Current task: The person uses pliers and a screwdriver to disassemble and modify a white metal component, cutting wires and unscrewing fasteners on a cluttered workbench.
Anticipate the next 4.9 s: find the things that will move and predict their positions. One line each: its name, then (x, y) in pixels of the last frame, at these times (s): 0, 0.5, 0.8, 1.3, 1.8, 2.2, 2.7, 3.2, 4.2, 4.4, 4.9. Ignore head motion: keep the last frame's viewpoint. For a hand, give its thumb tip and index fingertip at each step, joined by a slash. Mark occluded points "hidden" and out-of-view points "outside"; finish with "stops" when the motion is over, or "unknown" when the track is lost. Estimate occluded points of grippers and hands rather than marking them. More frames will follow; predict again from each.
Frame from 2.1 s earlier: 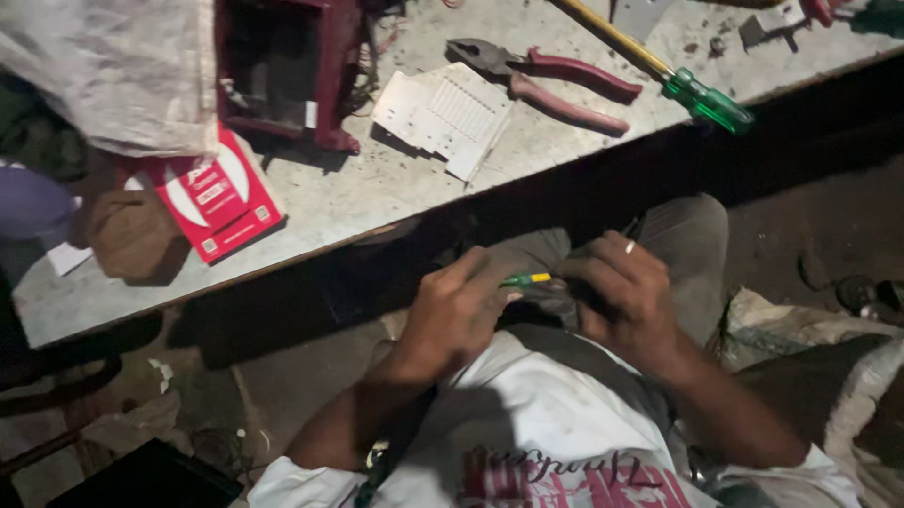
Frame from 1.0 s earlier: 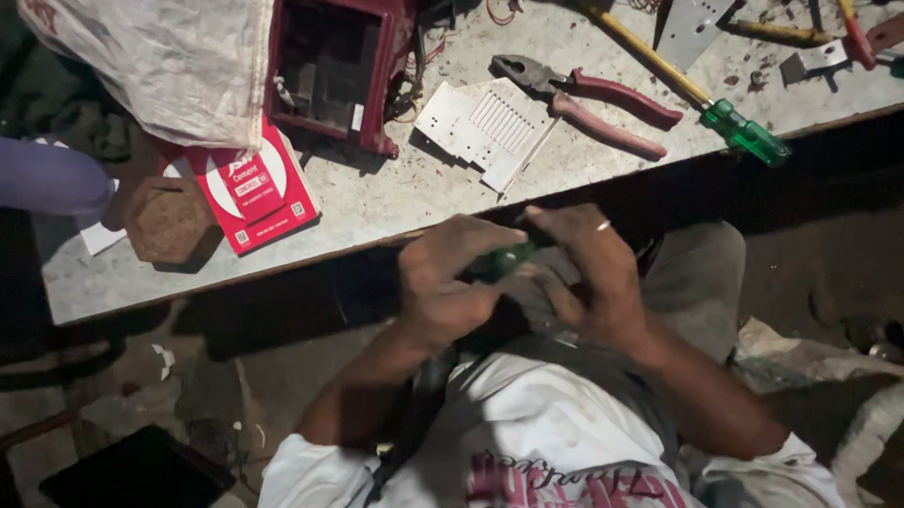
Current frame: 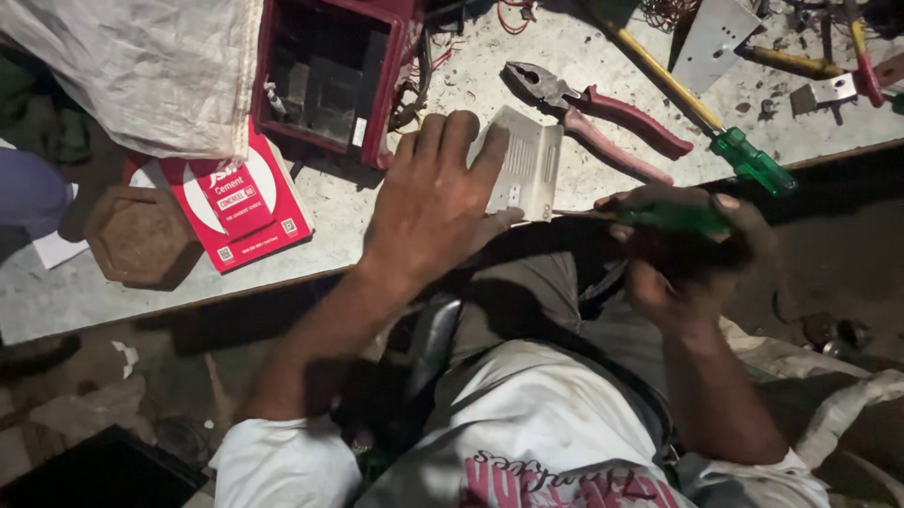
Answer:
small green-handled screwdriver: (643, 217) (633, 214) (634, 217) (616, 185) (663, 171) (668, 191) (642, 190) (632, 186) hidden hidden hidden
white slotted metal plate: (514, 167) (520, 166) (523, 163) (525, 164) (540, 164) (522, 164) (520, 166) (495, 151) (500, 148) (496, 140) (488, 141)
left hand: (512, 218)/(494, 124) (517, 215)/(499, 124) (531, 218)/(497, 135) (547, 212)/(504, 138) (551, 216)/(557, 133) (521, 222)/(505, 177) (541, 212)/(545, 170) (596, 173)/(629, 142) (566, 232)/(628, 137) (587, 199)/(614, 141) (589, 187)/(607, 144)
right hand: (631, 228)/(715, 205) (615, 272)/(696, 202) (614, 232)/(680, 213) (611, 198)/(634, 159) (647, 187)/(723, 153) (648, 210)/(715, 183) (636, 204)/(652, 166) (619, 224)/(647, 166) (595, 219)/(599, 152) (606, 199)/(602, 135) (614, 197)/(604, 136)

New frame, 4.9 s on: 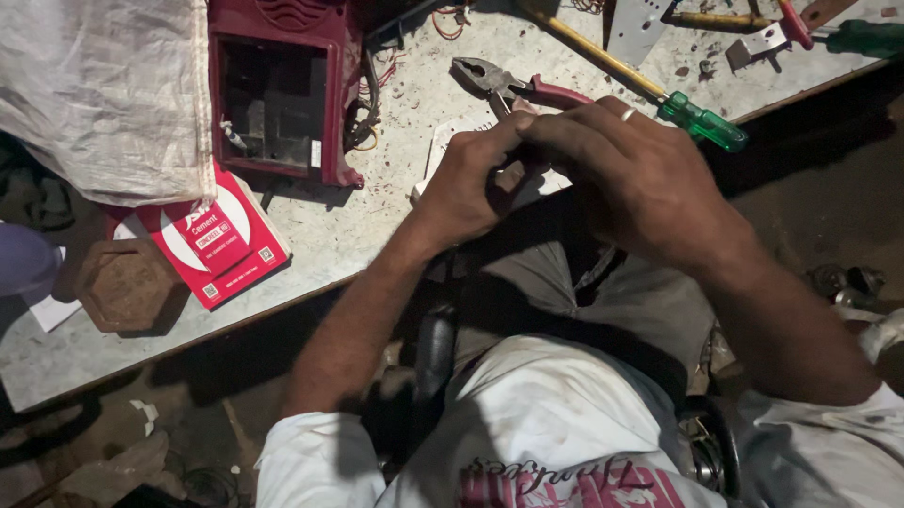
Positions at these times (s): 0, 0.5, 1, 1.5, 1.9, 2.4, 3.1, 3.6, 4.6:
small green-handled screwdriver: hidden (518, 168) (524, 167) (508, 167) (533, 145) (552, 134) (538, 91) (529, 98) hidden
white slotted metal plate: (446, 147) (450, 141) (452, 127) stops
red-handled combination pliers: (531, 93) (531, 93) (531, 93) (531, 99) (593, 69) (682, 97) (690, 96) (683, 106) (590, 145)
left hand: (540, 169)/(547, 126) (525, 175)/(543, 134) (519, 168)/(534, 156) (525, 175)/(535, 151) (536, 167)/(559, 143) (543, 144)/(561, 117) (546, 124)/(548, 108) (538, 123)/(544, 122) (541, 134)/(539, 123)
right hand: (562, 173)/(531, 117) (559, 210)/(537, 132) (646, 115)/(708, 17) (559, 139)/(549, 84) (611, 100)/(606, 44) (715, 150)/(703, 55) (691, 168)/(687, 73) (690, 173)/(682, 85) (666, 182)/(561, 152)

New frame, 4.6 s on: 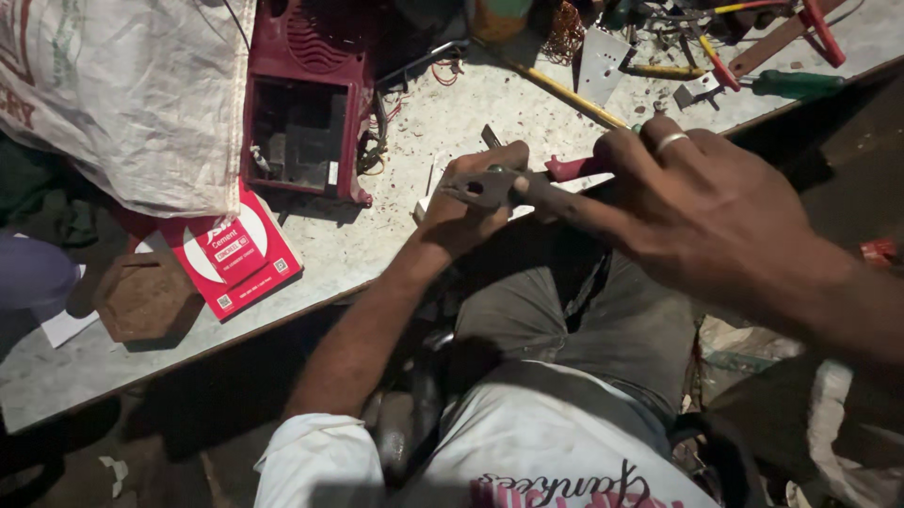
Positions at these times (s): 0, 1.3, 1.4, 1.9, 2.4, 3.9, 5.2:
small green-handled screwdriver: hidden hidden (511, 179) (511, 176) (512, 173) (489, 180) (490, 176)
red-handled combination pliers: (554, 186) (554, 174) (567, 156) (565, 172) (630, 87) (667, 229) (627, 218)
left hand: (515, 184)/(513, 174) (516, 195)/(523, 175) (505, 206)/(515, 190) (514, 196)/(523, 177) (518, 197)/(518, 181) (525, 189)/(504, 178) (504, 192)/(508, 180)
right hand: (620, 215)/(531, 192) (627, 195)/(525, 164) (632, 184)/(542, 151) (614, 201)/(533, 167) (645, 163)/(631, 77) (661, 276)/(670, 213) (640, 263)/(623, 198)

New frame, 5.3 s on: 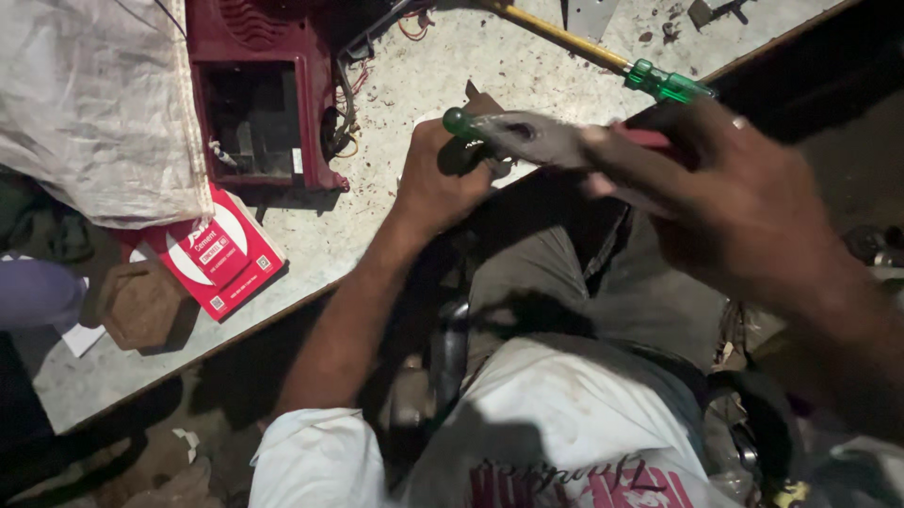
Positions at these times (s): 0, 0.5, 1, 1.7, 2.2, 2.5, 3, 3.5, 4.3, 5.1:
small green-handled screwdriver: (468, 127) (487, 140) (509, 152) (528, 145) (541, 144) (504, 121) (486, 122) (483, 135) hidden (519, 140)
red-handled combination pliers: (600, 151) (504, 102) (534, 114) (585, 88) (615, 103) (685, 105) (672, 120) (657, 127) (552, 124) (572, 103)
left hand: (494, 158)/(503, 139) (498, 163)/(502, 139) (521, 156)/(535, 144) (523, 164)/(538, 144) (520, 156)/(548, 117) (530, 143)/(529, 121) (517, 143)/(512, 126) (504, 148)/(515, 130) (517, 157)/(543, 130) (524, 162)/(533, 146)
right hand: (642, 190)/(585, 141) (594, 131)/(476, 85) (577, 140)/(477, 89) (666, 153)/(538, 94) (687, 153)/(602, 77) (709, 153)/(689, 42) (703, 177)/(689, 86) (694, 188)/(672, 91) (638, 153)/(521, 111) (646, 143)/(557, 83)

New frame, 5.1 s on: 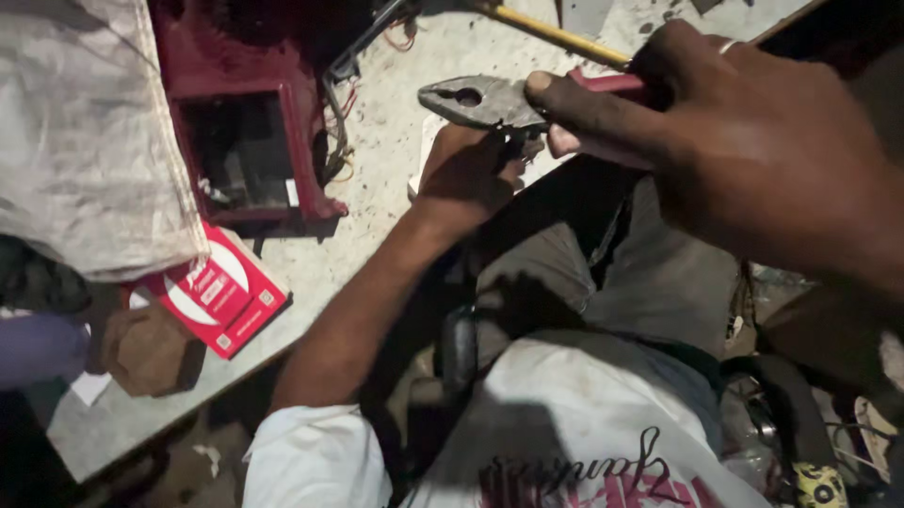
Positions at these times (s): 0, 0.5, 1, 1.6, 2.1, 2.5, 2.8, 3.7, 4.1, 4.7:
small green-handled screwdriver: (511, 141) (509, 120) (531, 122) (451, 63) (448, 69) (481, 105) (485, 104) (403, 43) (411, 50) (411, 50)
white slotted metal plate: (429, 144) (429, 144) (429, 144) (429, 144) (429, 144) (429, 144) (429, 144) (461, 155) (475, 140) (468, 141)
red-handled combination pliers: (568, 109) (585, 75) (594, 47) (671, 49) (597, 57) (555, 45) (555, 49) (611, 33) (625, 216) (573, 225)
left hand: (518, 165)/(526, 147) (523, 146)/(527, 122) (521, 146)/(529, 119) (496, 89)/(468, 44) (439, 95)/(438, 60) (477, 124)/(480, 97) (482, 121)/(480, 108) (471, 105)/(433, 60) (504, 121)/(456, 67) (467, 90)/(435, 66)
right hand: (649, 146)/(551, 90) (644, 116)/(583, 50) (681, 104)/(617, 22) (685, 111)/(714, 27) (668, 71)/(657, 24) (577, 87)/(600, 3) (581, 90)/outside (635, 94)/(688, 6) (596, 243)/(589, 232) (574, 269)/(558, 254)

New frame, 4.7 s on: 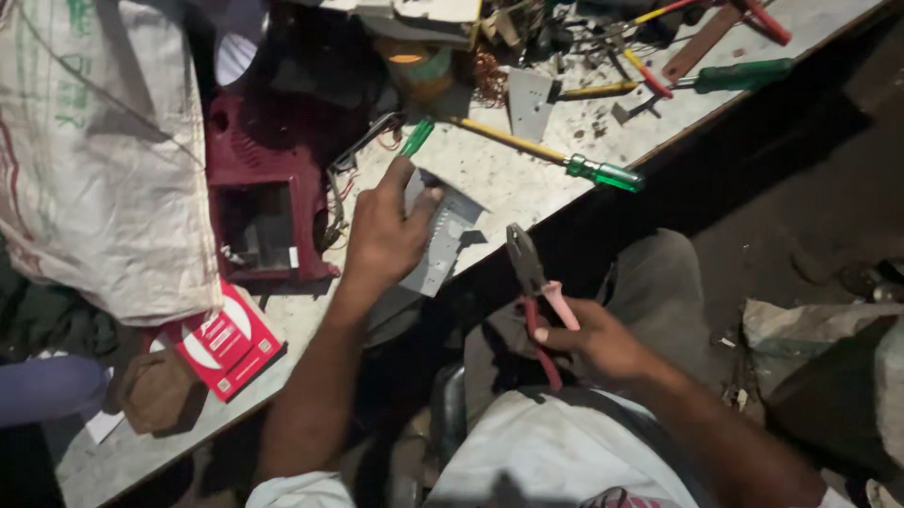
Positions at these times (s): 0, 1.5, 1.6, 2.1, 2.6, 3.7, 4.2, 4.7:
white slotted metal plate: (439, 229) (452, 265) (452, 266) (446, 278) (442, 276) (459, 289) stops
red-handled combination pliers: (540, 296) (575, 254) (575, 255) (574, 273) (569, 285) (569, 294) (567, 299) (565, 301)
left hand: (437, 192)/(415, 175) (449, 230)/(432, 201) (464, 249)/(436, 208) (462, 271)/(432, 210) (463, 264)/(447, 202) (446, 257)/(451, 231) stops
right hand: (541, 335)/(529, 323) (597, 283)/(592, 227) (584, 273)/(591, 229) (588, 291)/(585, 255) (583, 308)/(567, 281) (573, 328)/(563, 286) (574, 333)/(559, 283) (566, 332)/(557, 288)

